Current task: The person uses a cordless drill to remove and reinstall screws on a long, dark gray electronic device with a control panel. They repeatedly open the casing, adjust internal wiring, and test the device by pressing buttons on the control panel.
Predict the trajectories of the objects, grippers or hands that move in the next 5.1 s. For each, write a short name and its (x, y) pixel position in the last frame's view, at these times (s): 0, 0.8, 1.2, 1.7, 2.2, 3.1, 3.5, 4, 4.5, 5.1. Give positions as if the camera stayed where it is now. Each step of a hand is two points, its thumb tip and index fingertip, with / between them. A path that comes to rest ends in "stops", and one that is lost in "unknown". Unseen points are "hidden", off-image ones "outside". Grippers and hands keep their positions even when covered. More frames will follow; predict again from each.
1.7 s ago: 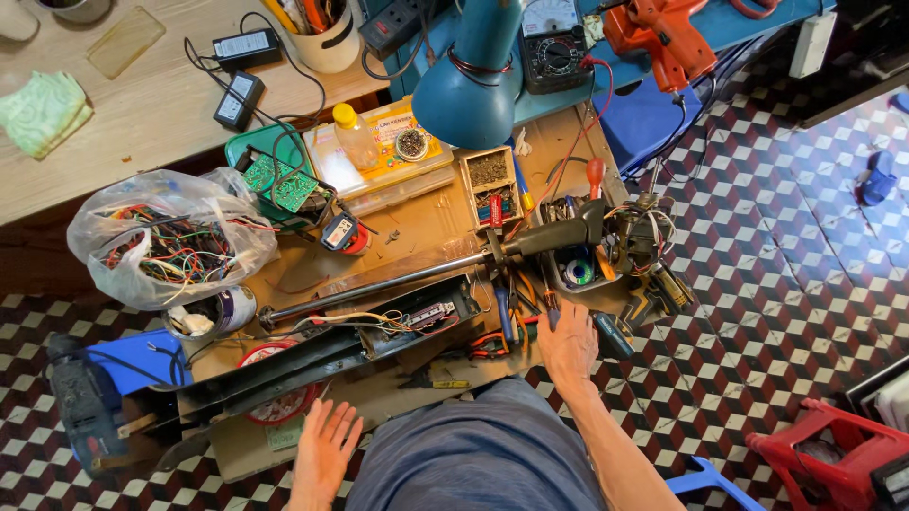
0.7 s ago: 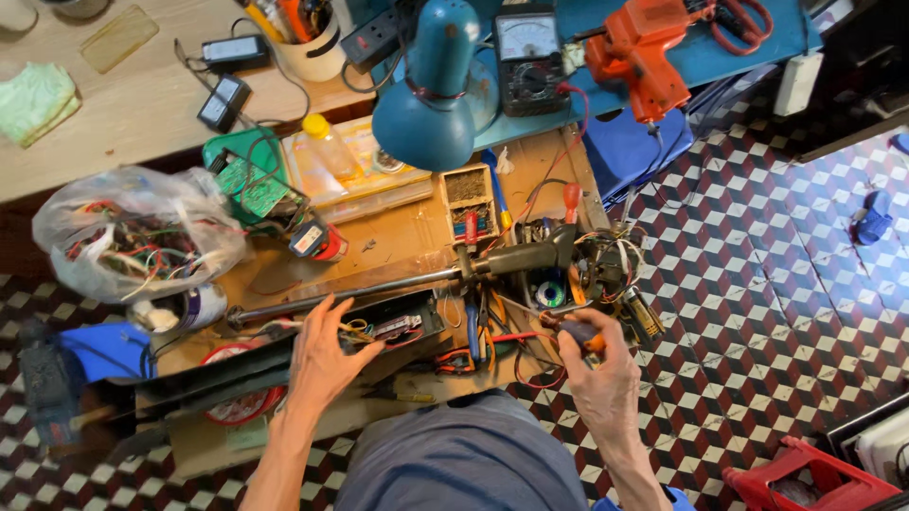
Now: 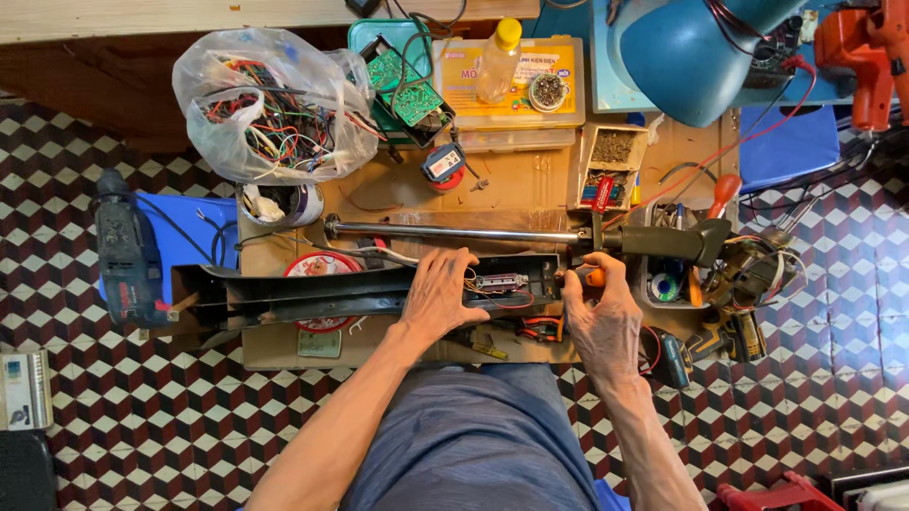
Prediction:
orange-handled screwdriver: (587, 277) (584, 272) (555, 265) (538, 259) (585, 289) (646, 328) (607, 298) stops
long dark gray device casing with control panel: (369, 295) (364, 284) (359, 282) (354, 284) (355, 287) (373, 302) (366, 297) (366, 297) (366, 297) (409, 273)
left hand: (484, 319)/(471, 262) (488, 311)/(464, 277) (488, 309)/(464, 274) (489, 305)/(463, 270) (486, 315)/(460, 280) (452, 291)/(434, 270) (393, 313)/(386, 302) (415, 352)/(407, 352) (385, 362)/(380, 352) (476, 287)/(469, 266)
right hand: (569, 276)/(591, 256) (567, 268)/(588, 248) (533, 268)/(561, 259) (522, 270)/(544, 259) (537, 274)/(544, 256) (637, 346)/(654, 327) (557, 316)/(571, 317) (562, 333)/(575, 322) (634, 321)/(650, 321) (706, 340)/(707, 352)

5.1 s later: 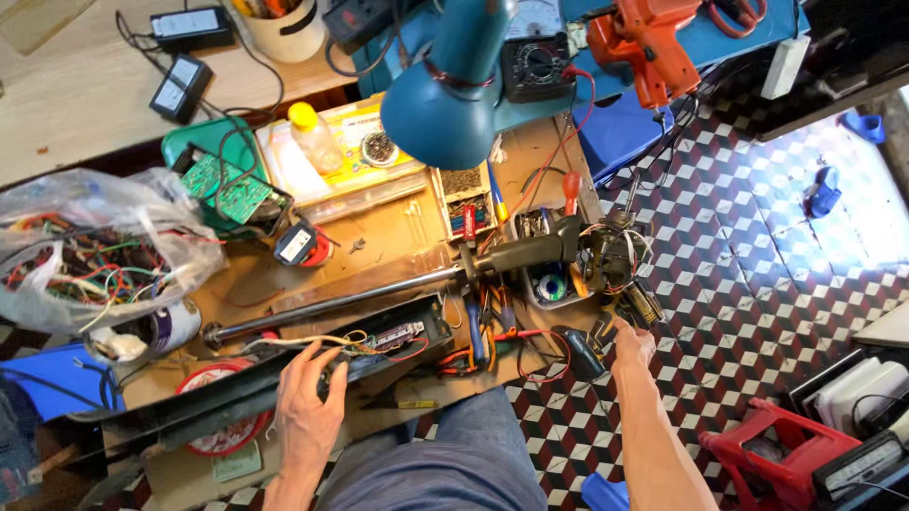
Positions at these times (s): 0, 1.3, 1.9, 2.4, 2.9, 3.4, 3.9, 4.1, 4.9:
yellow and black cordless drill: (622, 318) (584, 403) (408, 356) (410, 346) (399, 349) (403, 330) (391, 326) (391, 330) (305, 370)
left hand: (344, 367)/(332, 348) (383, 389)/(366, 362) (390, 377)/(374, 356) (392, 375)/(378, 360) (391, 375)/(377, 360) (391, 374)/(378, 362) (392, 373)/(377, 360) (392, 373)/(377, 360) (385, 370)/(366, 356)
right hand: (613, 317)/(621, 326) (594, 413)/(602, 384) (447, 376)/(464, 366) (447, 371)/(464, 367) (441, 370)/(454, 347) (450, 353)/(465, 341) (438, 350)/(451, 320) (437, 356)/(458, 327) (375, 385)/(391, 356)

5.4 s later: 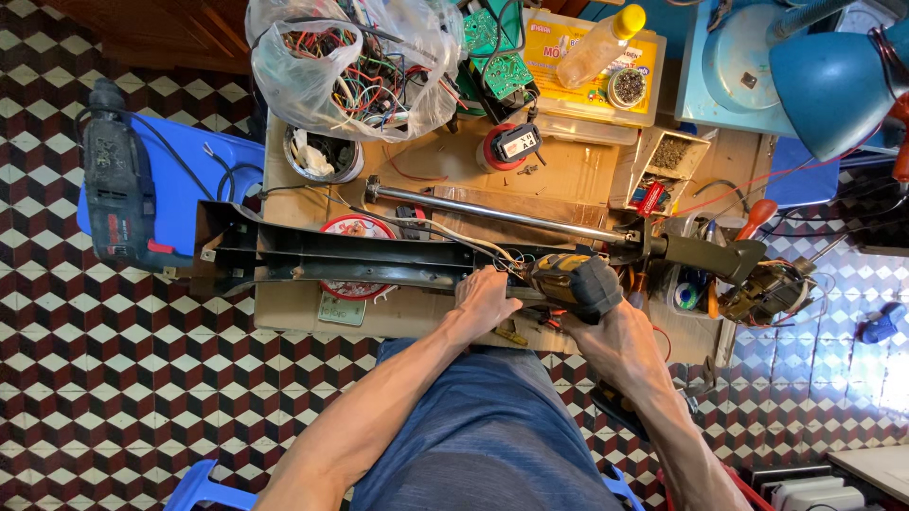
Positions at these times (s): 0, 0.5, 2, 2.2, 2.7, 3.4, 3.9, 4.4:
yellow and black cordless drill: (577, 287) (564, 288) (560, 291) (562, 285) (558, 279) (562, 281) (598, 318) (659, 316)
right hand: (562, 316)/(577, 304) (559, 314)/(574, 283) (558, 311)/(569, 292) (553, 304)/(568, 285) (543, 301)/(565, 268) (548, 305)/(560, 284) (580, 353)/(591, 332) (630, 341)/(645, 339)

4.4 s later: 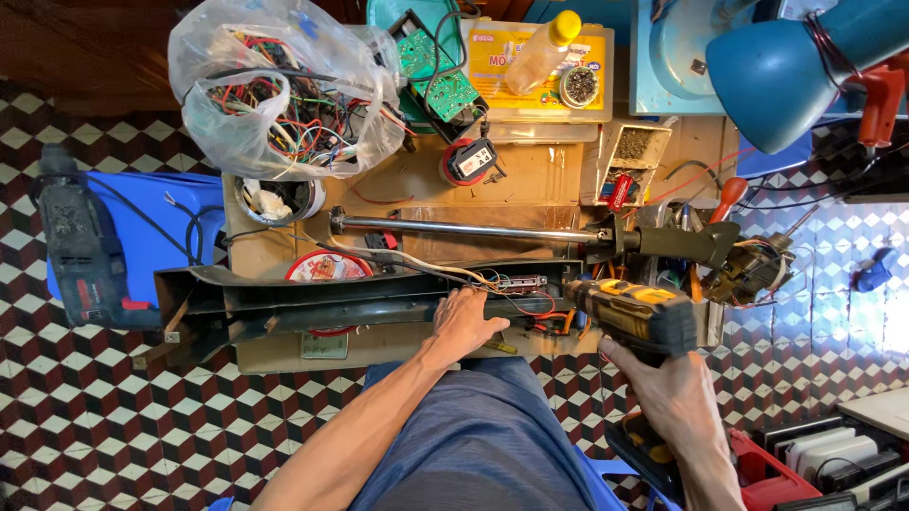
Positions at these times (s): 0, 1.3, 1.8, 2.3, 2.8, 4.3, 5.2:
yellow and black cordless drill: (636, 318) (624, 312) (624, 313) (624, 309) (621, 306) (615, 306) (606, 302)
left hand: (505, 325)/(484, 298) (505, 325)/(481, 301) (532, 297)/(533, 275) stops
right hand: (609, 349)/(627, 341) (595, 339)/(613, 330) (598, 340)/(613, 328) (600, 334)/(612, 318) (600, 335)/(610, 320) (591, 332)/(603, 316) (588, 332)/(598, 315)

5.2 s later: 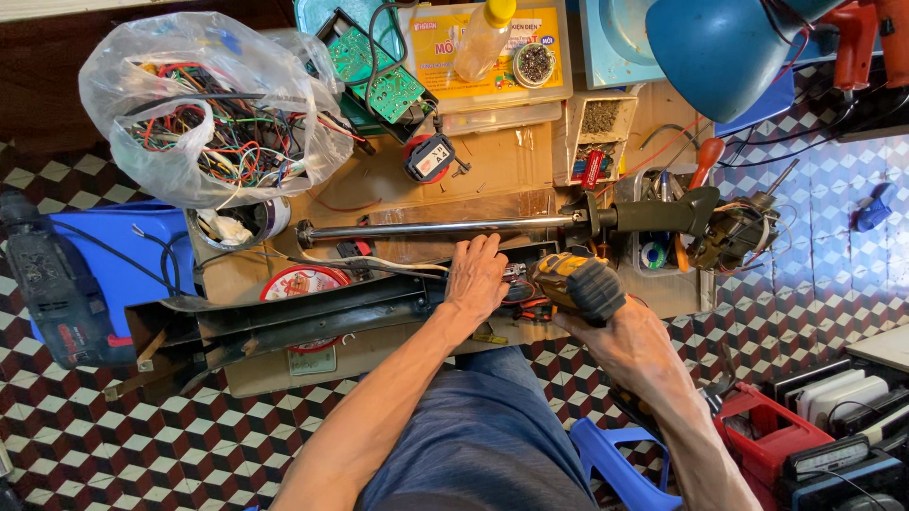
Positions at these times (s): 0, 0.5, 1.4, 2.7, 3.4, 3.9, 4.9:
yellow and black cordless drill: (578, 287) (573, 292) (596, 316) (505, 305) stops
long dark gray device casing with control panel: (338, 311) (339, 311) (350, 304) (343, 301) (348, 298) (349, 294) (344, 302)
left hand: (503, 287)/(502, 264) (506, 289)/(503, 262) (443, 322)/(440, 302) (463, 313)/(448, 301) (470, 310)/(452, 285) stops
right hand: (561, 320)/(572, 300) (568, 322)/(580, 278) (596, 361)/(562, 337) (495, 338)/(513, 323) (494, 338)/(511, 325) (496, 338)/(509, 324) (492, 336)/(507, 318)

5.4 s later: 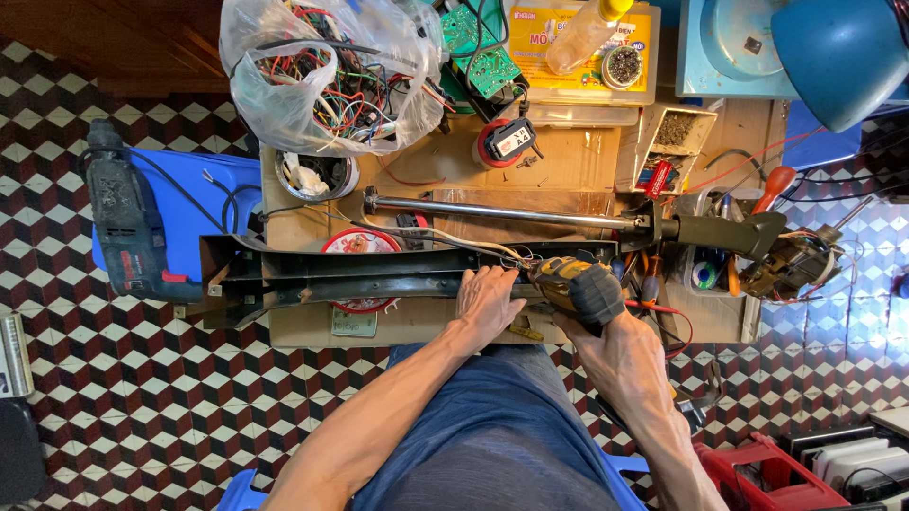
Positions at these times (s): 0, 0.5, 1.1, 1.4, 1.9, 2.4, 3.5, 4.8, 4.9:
yellow and black cordless drill: (577, 288) (579, 288) (575, 288) (574, 289) (575, 287) (566, 277) (565, 279) (700, 329) (692, 321)
long dark gray device casing with control panel: (405, 274) (405, 272) (403, 270) (403, 271) (402, 271) (403, 271) (396, 272) (426, 273) (418, 273)
left hand: (522, 305)/(513, 284) (523, 301)/(509, 270) (527, 301)/(513, 272) (527, 301)/(511, 275) (526, 302)/(512, 275) (527, 302)/(513, 271) (522, 305)/(507, 273) (492, 310)/(482, 277) (473, 304)/(456, 282)
right hand: (566, 321)/(578, 307) (571, 321)/(580, 313) (562, 319)/(576, 319) (560, 320)/(575, 325) (562, 320)/(579, 315) (552, 310)/(568, 288) (541, 305)/(554, 258) (710, 302)/(691, 303) (677, 307)/(672, 311)

